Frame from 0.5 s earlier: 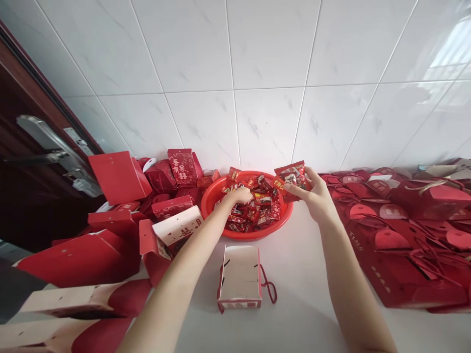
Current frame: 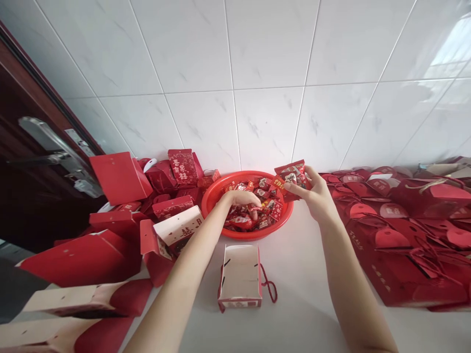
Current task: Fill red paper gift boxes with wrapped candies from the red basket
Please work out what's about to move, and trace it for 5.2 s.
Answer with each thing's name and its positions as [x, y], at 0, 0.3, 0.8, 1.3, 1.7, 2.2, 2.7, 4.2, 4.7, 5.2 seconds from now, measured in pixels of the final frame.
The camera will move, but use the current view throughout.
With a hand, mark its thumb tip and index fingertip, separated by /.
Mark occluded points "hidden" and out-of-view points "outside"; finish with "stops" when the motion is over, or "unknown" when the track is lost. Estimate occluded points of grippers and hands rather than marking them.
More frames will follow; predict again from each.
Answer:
handful of red snack packets and candies: [291, 178] [291, 178] [284, 182] [269, 194] [265, 199] [262, 205] [251, 220] [295, 196] [289, 195] [251, 221]
small red wrapped candy: hidden hidden [246, 188] [236, 270] stops
left hand: [261, 206]/[254, 207] [259, 198]/[253, 202] [255, 187]/[256, 193] [240, 241]/[244, 243] [235, 247]/[239, 254] [244, 236]/[245, 241] [232, 247]/[229, 238] [311, 350]/[310, 351] [244, 245]/[235, 263] unknown
right hand: [283, 183]/[291, 171] [282, 183]/[290, 172] [277, 189]/[282, 173] [265, 203]/[266, 181] [260, 212]/[259, 188] [259, 217]/[255, 190] [249, 239]/[242, 212] [289, 210]/[288, 184] [283, 212]/[283, 186] [247, 252]/[238, 214]

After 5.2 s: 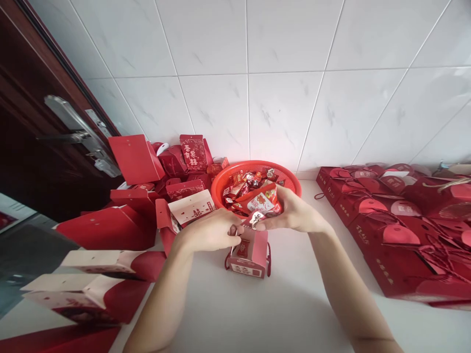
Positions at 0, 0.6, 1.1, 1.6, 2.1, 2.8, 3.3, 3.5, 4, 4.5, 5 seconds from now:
small red gift box with cord handles: [252, 254] [253, 253] [254, 251] [258, 255] [262, 258] [266, 260] [264, 263] [262, 265] [261, 267] [263, 260] [264, 262]
handful of red snack packets and candies: [261, 203] [269, 227] [264, 208] [259, 219] [280, 230] [273, 228] [262, 249] [261, 261] [259, 264] [262, 259] hidden
right hand: [257, 231]/[249, 197] [267, 249]/[264, 229] [254, 222]/[264, 211] [257, 227]/[262, 223] [278, 235]/[283, 231] [277, 230]/[280, 229] [269, 249]/[264, 254] [266, 255]/[268, 266] [273, 256]/[268, 266] [283, 254]/[272, 242] [278, 241]/[275, 239]

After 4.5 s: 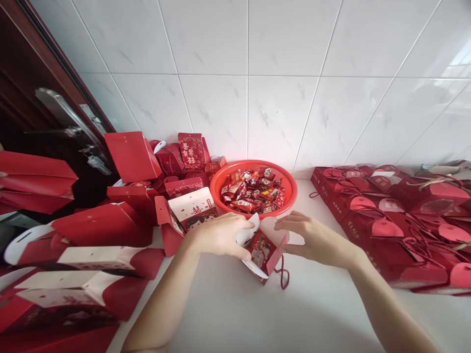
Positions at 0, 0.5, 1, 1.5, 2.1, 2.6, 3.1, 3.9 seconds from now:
small red gift box with cord handles: [263, 252] [264, 254] [263, 256] [269, 253] [280, 259] [281, 260] [280, 267] [325, 240]
left hand: [250, 257]/[253, 239] [249, 268]/[258, 261] [261, 255]/[250, 245] [268, 248]/[265, 235] [285, 255]/[275, 243] [289, 255]/[276, 235] [281, 230]/[287, 212] [308, 261]/[311, 246]
right hand: [282, 248]/[271, 237] [277, 236]/[273, 234] [274, 239]/[268, 239] [274, 246]/[270, 239] [303, 256]/[299, 242] [298, 238]/[294, 229] [281, 237]/[279, 234] [343, 195]/[344, 192]

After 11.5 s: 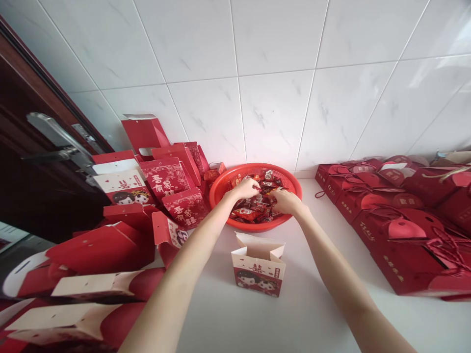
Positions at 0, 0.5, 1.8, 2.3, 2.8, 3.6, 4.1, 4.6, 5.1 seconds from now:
handful of candies with red and white packet: [270, 199] [270, 199] [269, 197] [268, 182] [272, 179] stops
right hand: [277, 208]/[270, 204] [276, 209]/[268, 201] [267, 203]/[265, 197] [267, 183]/[275, 183] [265, 180]/[268, 180] stops

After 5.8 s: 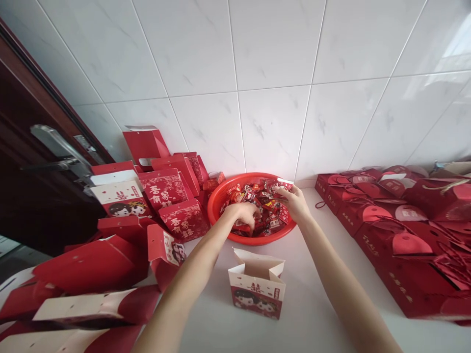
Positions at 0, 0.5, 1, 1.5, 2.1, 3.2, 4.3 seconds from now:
handful of candies with red and white packet: [282, 189] [279, 190] [279, 189] [278, 191] [279, 190] [279, 190] [267, 204]
right hand: [273, 187]/[276, 186] [272, 186]/[275, 185] [271, 187]/[274, 186] [272, 187]/[274, 186] [274, 185]/[275, 184] [275, 186]/[275, 184] [259, 212]/[255, 197]

